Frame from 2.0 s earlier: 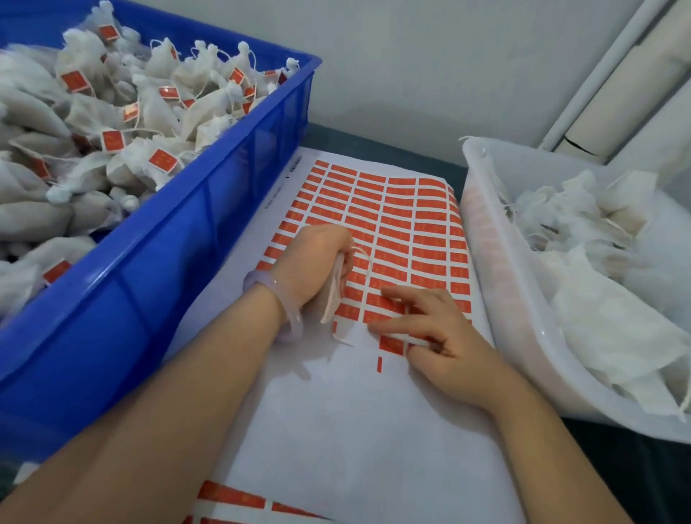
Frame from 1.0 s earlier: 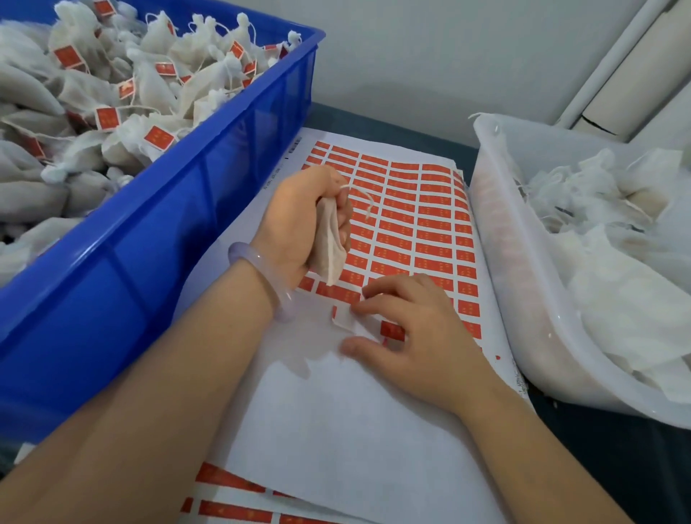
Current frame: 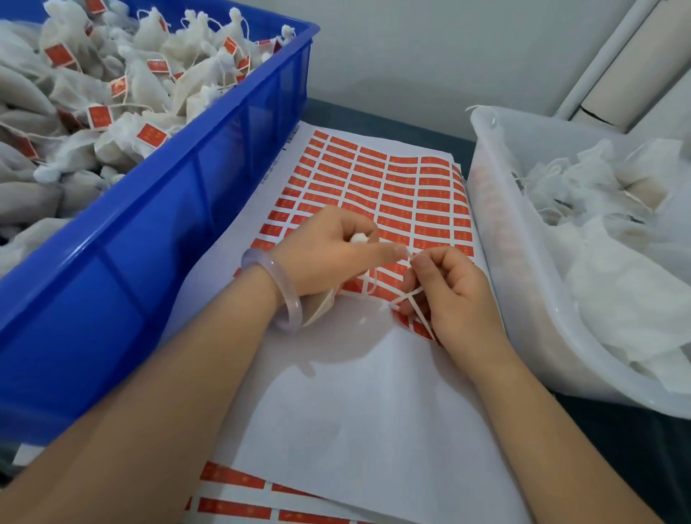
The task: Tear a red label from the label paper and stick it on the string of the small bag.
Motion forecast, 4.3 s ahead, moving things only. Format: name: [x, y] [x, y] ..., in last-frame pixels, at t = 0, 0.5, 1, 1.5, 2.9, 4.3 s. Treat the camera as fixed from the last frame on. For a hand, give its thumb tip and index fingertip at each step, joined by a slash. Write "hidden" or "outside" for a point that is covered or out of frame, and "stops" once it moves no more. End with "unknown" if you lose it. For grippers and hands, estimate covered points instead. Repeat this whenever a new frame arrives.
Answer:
small white drawstring bag: [322, 303] [369, 288] [370, 291] [376, 282] [376, 280] [370, 278]
left hand: [409, 242]/[385, 265] [403, 309]/[405, 300] [402, 312]/[412, 302] [400, 297]/[405, 293] [402, 293]/[405, 295] [411, 295]/[408, 296]
right hand: [416, 251]/[404, 262] [429, 246]/[415, 261] [414, 264]/[420, 259] [355, 371]/[344, 374] [332, 377]/[332, 375] [421, 298]/[428, 297]

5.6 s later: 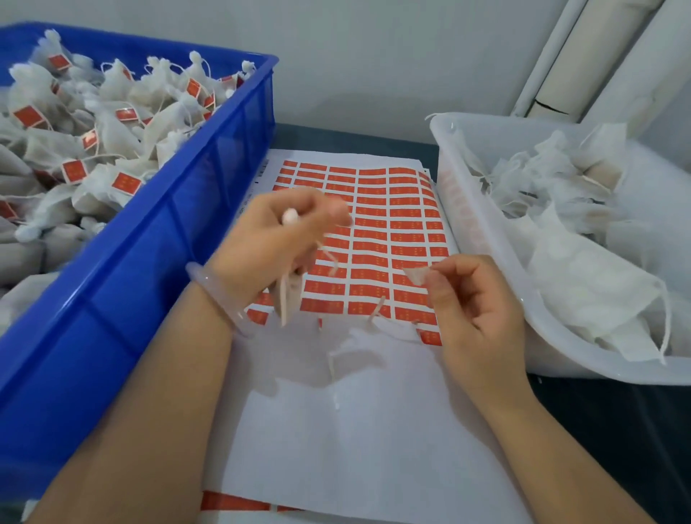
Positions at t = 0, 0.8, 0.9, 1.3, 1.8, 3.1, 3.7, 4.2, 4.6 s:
small white drawstring bag: [287, 283] [332, 280] [337, 282] [334, 285] [325, 280] [339, 299] [342, 305] stops
red label: [419, 277] [379, 212] [394, 208] [402, 210] [321, 282] hidden [349, 247] [365, 245] [366, 250]
left hand: [349, 206]/[354, 223] [346, 218]/[339, 204] [348, 222]/[338, 202] [341, 229]/[317, 199] [343, 226]/[325, 207] [334, 217]/[347, 204] [361, 246]/[371, 216] [368, 261]/[383, 224] [372, 267]/[388, 225]
right hand: [427, 271]/[429, 269] [387, 211]/[385, 212] [405, 204]/[400, 207] [404, 208]/[401, 215] [317, 280]/[323, 282] [334, 273]/[337, 276] [352, 241]/[368, 218] [357, 242]/[380, 224] [356, 247]/[381, 225]

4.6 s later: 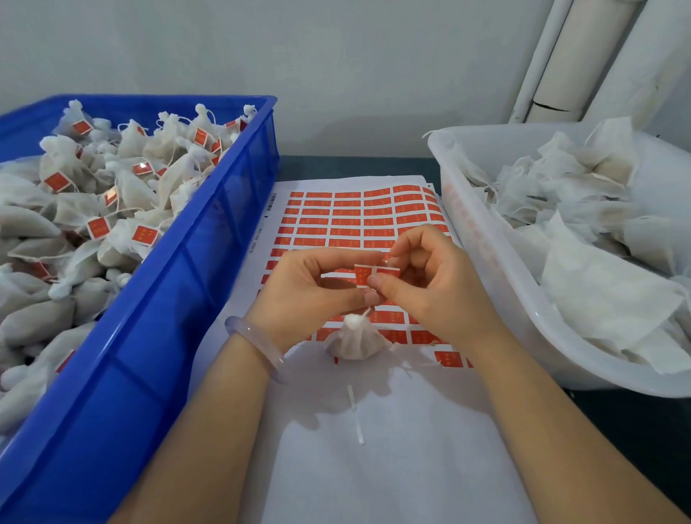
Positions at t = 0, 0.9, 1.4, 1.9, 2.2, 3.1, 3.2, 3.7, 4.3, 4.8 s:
small white drawstring bag: [356, 338] [356, 334] [356, 333] [355, 323] [356, 322] [356, 319] [356, 320] [357, 320] [357, 321] [363, 324]
red label: [375, 277] [376, 264] [376, 253] [370, 245] [372, 244] [364, 251] [364, 250] [367, 250] stops
left hand: [382, 293]/[393, 252] [380, 267]/[370, 204] [373, 252]/[357, 207] [373, 246]/[363, 240] [373, 245]/[371, 224] [361, 238]/[367, 234] [361, 239]/[368, 237] [361, 239]/[371, 237] [366, 241]/[371, 237] [370, 253]/[376, 250]
right hand: [364, 274]/[386, 251] [366, 254]/[392, 230] [369, 247]/[383, 234] [378, 243]/[381, 239] [378, 245]/[380, 229] [366, 249]/[374, 245] [361, 251]/[370, 248] [369, 245]/[378, 238] [369, 248]/[371, 238] [367, 256]/[359, 232]

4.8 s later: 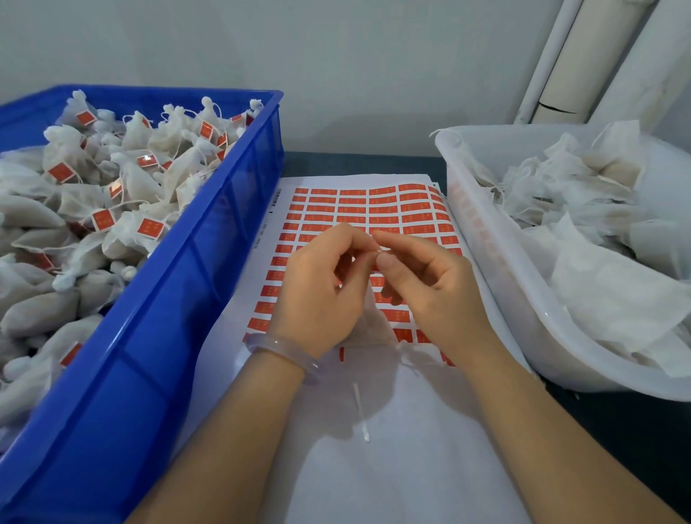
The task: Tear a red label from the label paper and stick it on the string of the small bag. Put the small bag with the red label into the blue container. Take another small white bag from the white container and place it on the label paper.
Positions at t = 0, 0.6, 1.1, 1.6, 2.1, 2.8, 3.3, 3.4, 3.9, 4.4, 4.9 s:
small white drawstring bag: [370, 322] [363, 322] [204, 95] hidden hidden hidden hidden hidden hidden hidden hidden
red label: [378, 251] [387, 262] [255, 9] hidden hidden hidden hidden hidden hidden hidden hidden
small white drawstring bag: hidden hidden hidden hidden [538, 245] [560, 222] [562, 59] [493, 83] [384, 267] [392, 270] [391, 284]
left hand: [379, 251]/[386, 248] [367, 229]/[373, 224] [263, 205]/[288, 208] [297, 210]/[312, 215] [307, 214]/[317, 217] [318, 219]/[327, 220] [324, 219]/[334, 223] [313, 213]/[337, 224] [350, 235]/[353, 232] [347, 226]/[353, 222] [305, 205]/[320, 207]
right hand: [375, 253]/[369, 229] [365, 268]/[362, 255] [242, 28]/[228, 12] [405, 135]/[413, 128] [545, 255]/[525, 228] [555, 199]/[551, 180] outside outside [399, 224]/[407, 214] [368, 240]/[374, 224] [377, 239]/[376, 236]

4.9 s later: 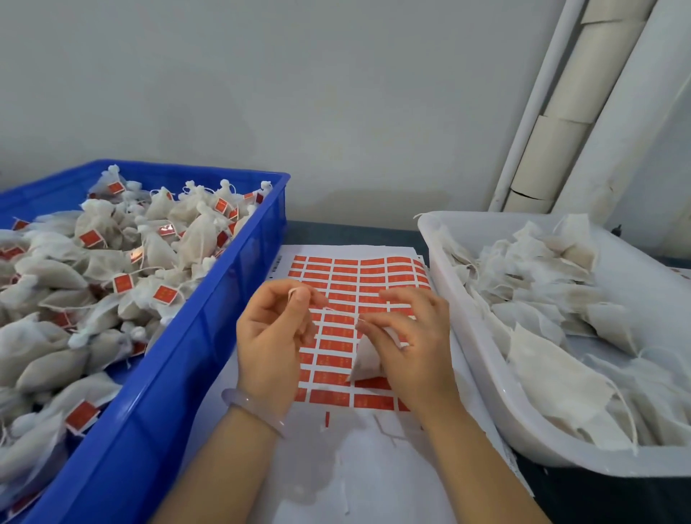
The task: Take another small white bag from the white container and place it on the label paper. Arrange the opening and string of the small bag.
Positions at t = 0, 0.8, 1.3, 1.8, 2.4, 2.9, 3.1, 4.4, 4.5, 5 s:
small white drawstring bag: [373, 357] [360, 354] [362, 372] [360, 356] [364, 359] [372, 348] [366, 348] [357, 373] [355, 375] [359, 370]
left hand: [302, 288]/[315, 288] [375, 336]/[361, 295] [377, 331]/[383, 330] [361, 320]/[367, 325] [354, 332]/[347, 328] [355, 333]/[366, 337] [346, 324]/[352, 317] [369, 337]/[370, 341] [365, 334]/[367, 343] [363, 333]/[367, 332]
right hand: [362, 315]/[363, 310] [380, 306]/[373, 309] [386, 307]/[375, 303] [376, 312]/[373, 323] [364, 326]/[366, 329] [365, 318]/[369, 321] [359, 320]/[364, 322] [360, 323]/[360, 335] [358, 324]/[360, 335] [358, 322]/[359, 330]

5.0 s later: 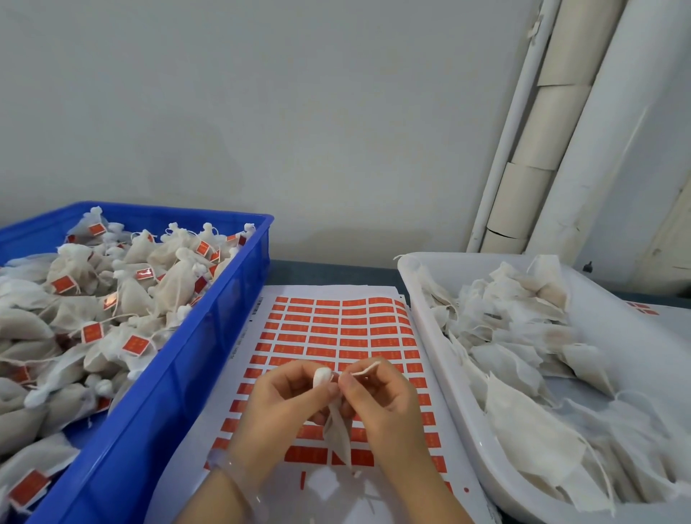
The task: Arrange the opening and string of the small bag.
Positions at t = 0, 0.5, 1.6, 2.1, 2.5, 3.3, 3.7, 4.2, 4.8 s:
small white drawstring bag: [336, 425] [335, 426] [343, 435] [333, 422] [328, 429] [327, 425] [323, 423] [331, 418] [327, 408]
left hand: [339, 385]/[345, 383] [335, 377]/[341, 381] [344, 390]/[348, 397] [330, 381]/[334, 388] [331, 378]/[334, 390] [330, 376]/[333, 377] [327, 376]/[324, 376] [332, 375]/[334, 380] [327, 374]/[340, 381]
right hand: [336, 372]/[337, 381] [341, 374]/[337, 378] [337, 370]/[338, 386] [331, 373]/[318, 375] [321, 382]/[316, 374] [323, 382]/[327, 389] [323, 384]/[326, 390] [332, 380]/[335, 387] [317, 383]/[321, 375]

